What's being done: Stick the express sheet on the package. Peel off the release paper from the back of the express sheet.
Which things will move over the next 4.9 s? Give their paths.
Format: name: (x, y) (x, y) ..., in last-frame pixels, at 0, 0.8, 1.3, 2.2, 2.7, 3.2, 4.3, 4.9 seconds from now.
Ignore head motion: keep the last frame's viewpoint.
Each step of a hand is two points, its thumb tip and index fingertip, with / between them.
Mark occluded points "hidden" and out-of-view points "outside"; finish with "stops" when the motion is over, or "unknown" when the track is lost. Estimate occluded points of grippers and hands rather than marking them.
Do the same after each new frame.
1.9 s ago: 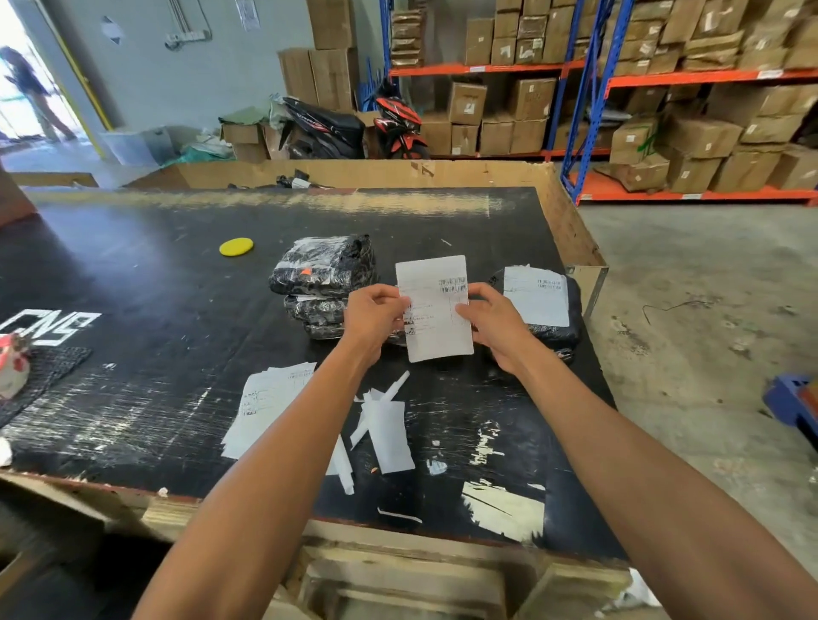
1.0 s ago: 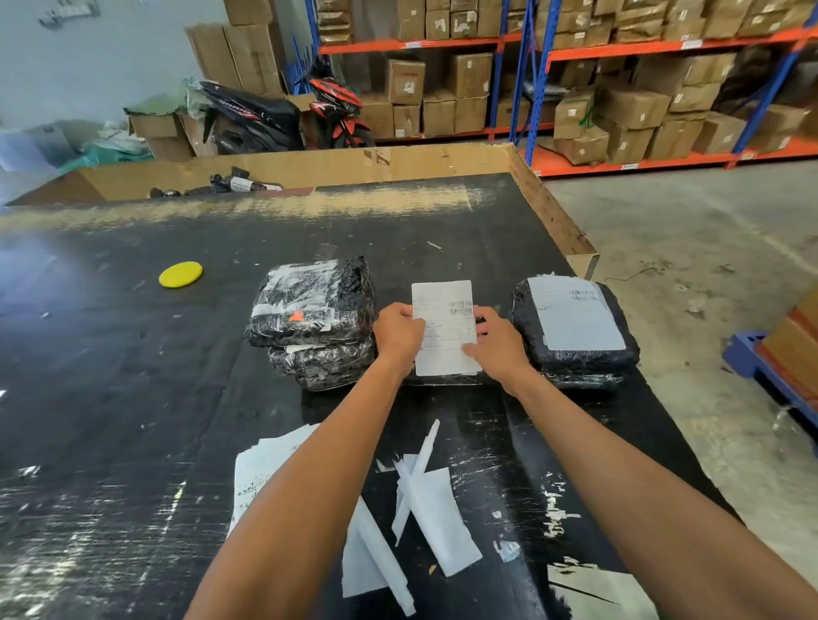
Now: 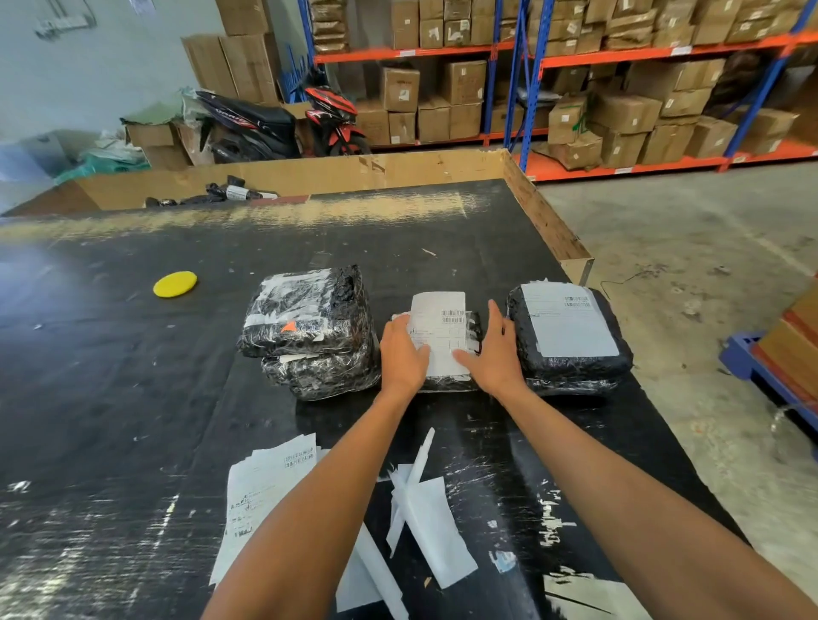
white express sheet: (440, 332) (442, 347) (442, 345) (534, 272) (558, 293) (551, 293) (565, 295) (565, 295)
black plastic-wrapped package: (438, 358) (438, 358) (438, 358) (546, 283) (567, 304) (562, 308) (570, 306) (570, 306)
white express sheet: (265, 496) (265, 496) (265, 496) (265, 496) (265, 496) (265, 496) (313, 479) (360, 409)
left hand: (421, 349)/(417, 324) (432, 320)/(433, 308) (427, 335)/(409, 316) (455, 372)/(441, 347) (457, 373)/(442, 348) (435, 398)/(436, 387) (249, 472)/(253, 443) (284, 421)/(300, 429)
right hand: (457, 354)/(488, 304) (460, 332)/(447, 318) (459, 324)/(476, 342) (563, 245)/(571, 255) (580, 270)/(594, 295) (586, 314)/(563, 293) (315, 455)/(322, 461) (384, 409)/(381, 402)

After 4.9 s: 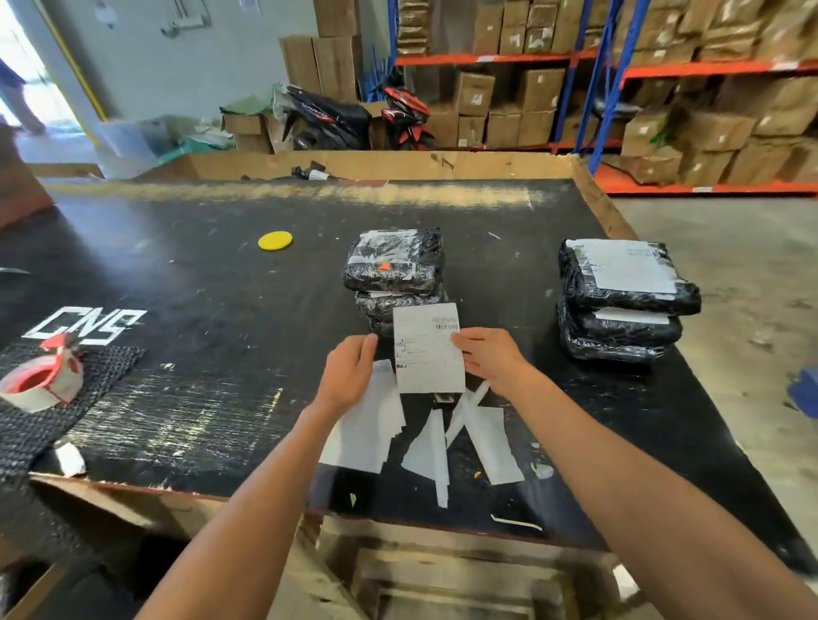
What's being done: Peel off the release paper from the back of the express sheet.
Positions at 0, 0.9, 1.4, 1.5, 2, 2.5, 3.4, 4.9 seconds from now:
white express sheet: (428, 348) (479, 323) (473, 281) (483, 279) (474, 262) (471, 261) (535, 322) (481, 303)
left hand: (374, 337)/(382, 350) (491, 312)/(486, 301) (468, 278)/(463, 266) (487, 288)/(483, 281) (485, 276)/(479, 273) (483, 272)/(477, 275) (518, 262)/(510, 271) (464, 285)/(464, 281)
right hand: (453, 341)/(450, 338) (526, 303)/(518, 306) (519, 292)/(514, 290) (524, 284)/(522, 284) (517, 291)/(508, 290) (505, 304)/(501, 302) (539, 280)/(538, 278) (502, 293)/(497, 289)

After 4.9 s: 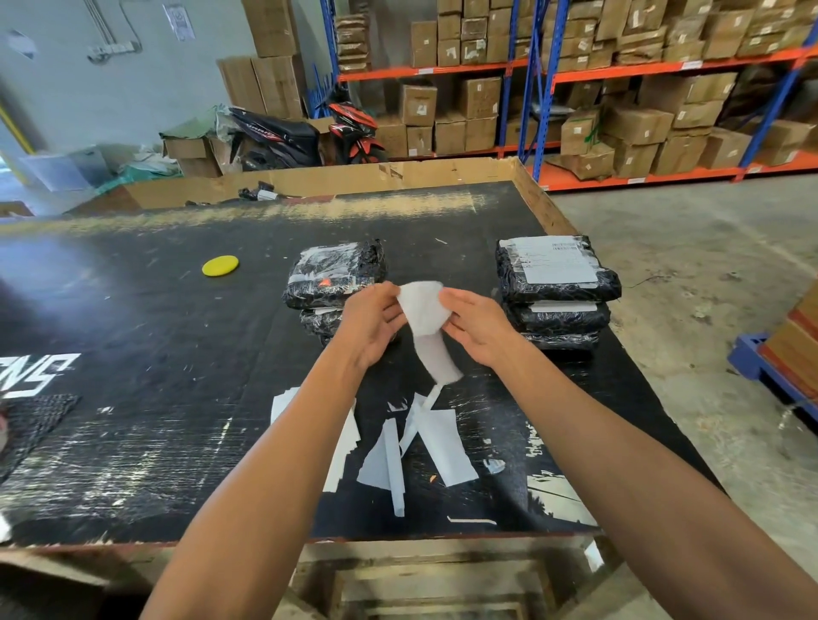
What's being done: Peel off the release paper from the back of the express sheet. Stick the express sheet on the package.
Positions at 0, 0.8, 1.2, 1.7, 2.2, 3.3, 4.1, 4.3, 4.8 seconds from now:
white express sheet: (423, 309) (396, 282) (449, 338) (483, 316) (402, 301) (320, 252) (319, 264) stops
white release paper: (438, 359) (431, 374) (406, 386) stops
left hand: (401, 293)/(400, 290) (359, 257)/(356, 260) (452, 306)/(453, 308) (427, 341)/(422, 344) (372, 286)/(375, 279) (316, 257)/(312, 242) (323, 256)/(319, 244) (321, 246)/(332, 243) (318, 265)/(316, 242)
right hand: (439, 297)/(436, 294) (464, 365)/(455, 363) (505, 292)/(466, 338) (493, 321)/(501, 315) (429, 299)/(429, 299) (355, 257)/(347, 254) (345, 253)/(333, 259) (347, 245)/(341, 247) (339, 257)/(389, 238)

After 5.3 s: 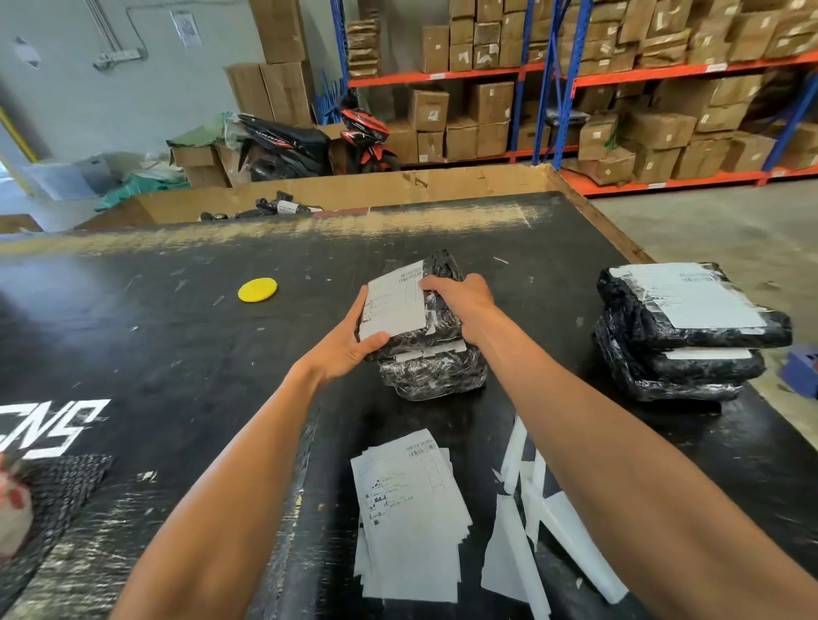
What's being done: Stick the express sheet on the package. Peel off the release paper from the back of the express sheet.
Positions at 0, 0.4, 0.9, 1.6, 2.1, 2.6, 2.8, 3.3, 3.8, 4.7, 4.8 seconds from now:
white express sheet: (395, 302) (449, 270) (576, 387) (714, 442) (735, 449) stops
black plastic-wrapped package: (413, 307) (456, 288) (595, 402) (738, 455) (751, 455) stops
white express sheet: (406, 495) (406, 495) (406, 495) (406, 495) (406, 495) (412, 491) (420, 479) (473, 425) (503, 388) (520, 405) (517, 406)
left hand: (397, 332)/(367, 289) (401, 299)/(411, 308) (435, 345)/(443, 323) (475, 387)/(451, 336) (428, 430)/(434, 402) (382, 470)/(377, 439) (381, 466)/(373, 434) (379, 462)/(370, 426) (503, 387)/(503, 377) (526, 388)/(518, 372) (524, 391)/(514, 375)
right hand: (419, 280)/(456, 283) (478, 274)/(485, 290) (633, 357)/(603, 364) (770, 418)/(763, 427) (562, 421)/(545, 415) (425, 466)/(446, 474) (443, 457)/(469, 473) (492, 409)/(491, 410) (553, 393)/(542, 389) (570, 377)/(560, 375) (566, 380)/(559, 378)

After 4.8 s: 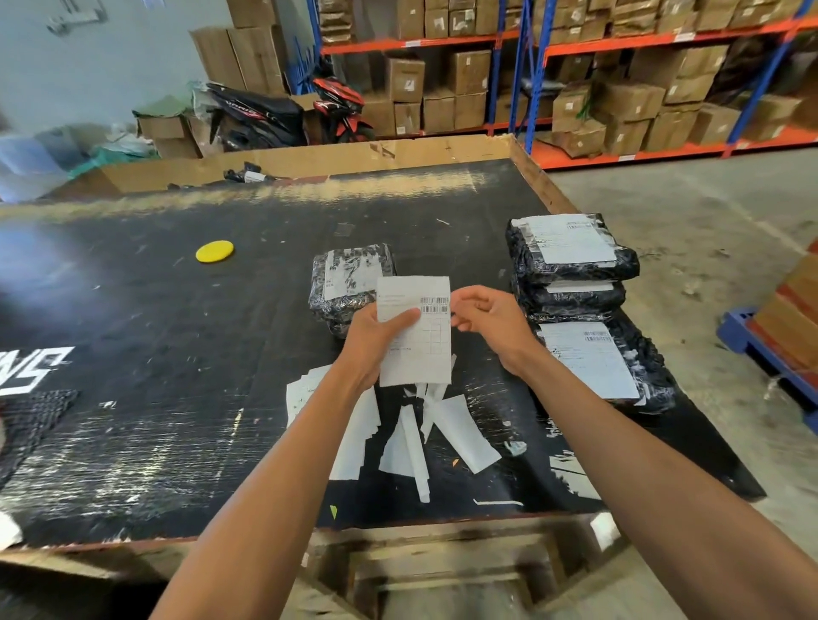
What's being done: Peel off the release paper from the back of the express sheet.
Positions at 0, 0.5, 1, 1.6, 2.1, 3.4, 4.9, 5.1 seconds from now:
white express sheet: (414, 330) (415, 339) (406, 341) (404, 341) (407, 341) (445, 345) (485, 274) (479, 262)
left hand: (417, 315)/(414, 305) (414, 310)/(414, 310) (414, 304)/(417, 313) (413, 302)/(418, 312) (423, 306)/(425, 316) (447, 287)/(437, 297) (442, 279)/(451, 281) (428, 277)/(439, 278)
right hand: (454, 307)/(448, 305) (441, 311)/(442, 308) (440, 329)/(432, 333) (441, 335)/(432, 341) (442, 337)/(435, 341) (444, 313)/(440, 319) (452, 284)/(460, 291) (449, 287)/(453, 275)

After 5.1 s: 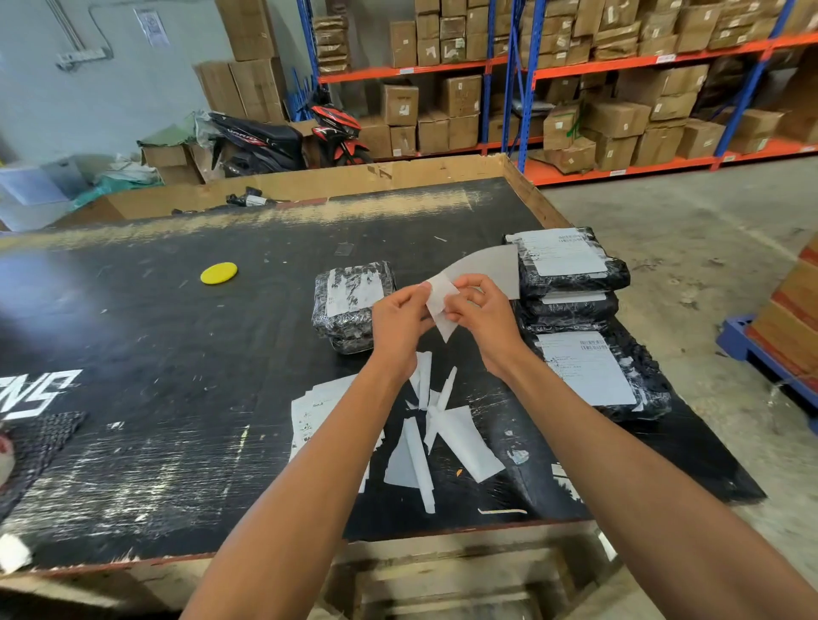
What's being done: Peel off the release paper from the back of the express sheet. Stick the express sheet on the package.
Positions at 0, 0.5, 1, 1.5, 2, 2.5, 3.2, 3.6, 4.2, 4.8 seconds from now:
white express sheet: (476, 276) (395, 302) (353, 277) (436, 294) (451, 312) (380, 277) (354, 278) (355, 280) (363, 294) (354, 293)
white release paper: (442, 307) (462, 316) (439, 396) (447, 405) stops
black plastic-wrapped package: (351, 297) (351, 297) (351, 297) (351, 297) (351, 297) (351, 297) (351, 297) (351, 297) (351, 297) (322, 272)
left hand: (426, 292)/(438, 292) (366, 295)/(369, 293) (329, 280)/(333, 276) (410, 294)/(412, 291) (402, 306)/(403, 301) (349, 282)/(348, 280) (332, 292)/(329, 284) (342, 294)/(315, 266) (350, 274)/(350, 263) (353, 322)/(339, 275)
right hand: (447, 301)/(451, 289) (488, 320)/(484, 312) (483, 379)/(476, 379) (457, 321)/(459, 288) (467, 302)/(470, 297) (399, 276)/(396, 258) (365, 293)/(370, 266) (367, 290)/(378, 270) (372, 270)/(373, 259) (354, 268)/(385, 291)

